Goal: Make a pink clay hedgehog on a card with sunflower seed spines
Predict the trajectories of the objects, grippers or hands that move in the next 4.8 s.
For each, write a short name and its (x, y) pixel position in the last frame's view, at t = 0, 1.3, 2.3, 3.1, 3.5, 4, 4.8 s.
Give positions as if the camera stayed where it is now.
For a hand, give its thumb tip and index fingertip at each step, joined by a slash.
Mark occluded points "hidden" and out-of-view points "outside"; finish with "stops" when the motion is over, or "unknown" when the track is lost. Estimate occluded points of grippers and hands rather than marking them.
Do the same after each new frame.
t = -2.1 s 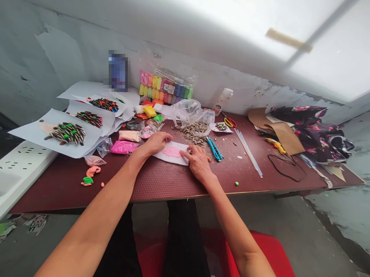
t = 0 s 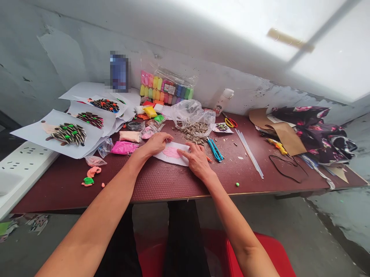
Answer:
right hand: (186, 155)/(177, 150) (190, 156)/(180, 151) (190, 157)/(180, 153) (184, 159)/(175, 154) (181, 156)/(171, 151) (182, 157)/(172, 152) (178, 158)/(167, 153)

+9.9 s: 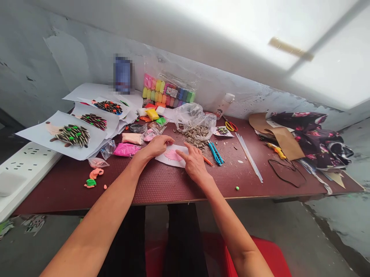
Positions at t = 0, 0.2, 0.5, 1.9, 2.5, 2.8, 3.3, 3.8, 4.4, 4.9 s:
small clear bag of pale pink clay: (151, 134) (151, 134) (151, 134) (151, 134) (151, 134) (151, 134) (151, 134) (151, 134) (151, 134) (158, 136)
left hand: (165, 144)/(174, 143) (165, 144)/(174, 143) (165, 144)/(174, 143) (162, 138)/(171, 137) (159, 137)/(167, 136) (161, 137)/(168, 136) (160, 131)/(165, 131) (153, 138)/(156, 139) (137, 141)/(142, 139) (150, 126)/(152, 126)
right hand: (184, 157)/(176, 151) (181, 155)/(173, 151) (181, 156)/(173, 152) (194, 164)/(186, 158) (182, 138)/(178, 137) (178, 141)/(173, 138) (176, 140)/(172, 138) (174, 141)/(172, 143) stops

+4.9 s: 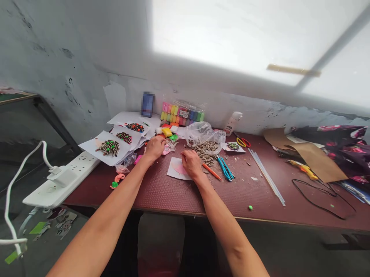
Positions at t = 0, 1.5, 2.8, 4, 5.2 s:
small clear bag of pale pink clay: (167, 147) (177, 152) (177, 154) (176, 155) (174, 157)
left hand: (163, 141)/(165, 142) (175, 145)/(174, 149) (178, 152)/(176, 152) (177, 152)/(176, 152) (179, 151)/(175, 155)

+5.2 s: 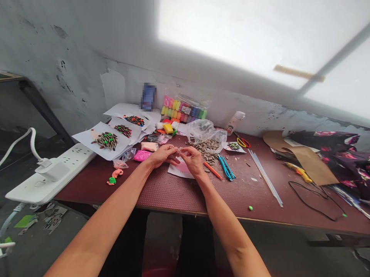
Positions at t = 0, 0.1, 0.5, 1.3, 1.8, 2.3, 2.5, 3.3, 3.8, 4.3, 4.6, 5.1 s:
right hand: (178, 151)/(179, 152) (179, 151)/(179, 153) (182, 152)/(179, 151) (180, 153)/(176, 152) (176, 154)/(175, 152) (176, 153)/(176, 153) (176, 153)/(174, 151) (180, 152)/(178, 154) (176, 154)/(175, 154) (178, 154)/(177, 156) (178, 154)/(177, 157) (187, 146)/(186, 144)

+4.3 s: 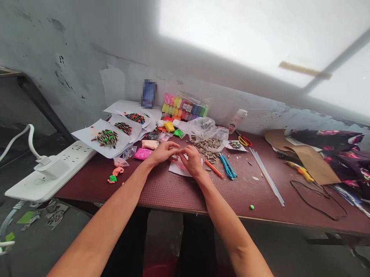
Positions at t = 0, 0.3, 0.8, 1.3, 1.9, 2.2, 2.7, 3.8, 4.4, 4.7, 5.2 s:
small clear bag of pale pink clay: (176, 155) (176, 155) (176, 146) (173, 143) (165, 143) hidden hidden hidden hidden hidden hidden
small pinch of pale pink clay: hidden hidden (188, 143) (184, 148) (184, 149) (180, 153) (177, 155) (174, 158) stops
left hand: (183, 151)/(181, 148) (184, 152)/(180, 151) (176, 145)/(175, 144) (172, 145)/(172, 140) (161, 141)/(166, 137) (171, 145)/(175, 146) (170, 150)/(175, 151) (171, 151)/(176, 152) stops
right hand: (179, 152)/(178, 155) (179, 152)/(179, 155) (189, 145)/(187, 142) (183, 147)/(183, 150) (182, 149)/(183, 151) (179, 154)/(178, 155) (178, 155)/(176, 155) (173, 157)/(172, 157) (179, 158)/(171, 156) (178, 158)/(171, 158) (177, 159)/(172, 161)

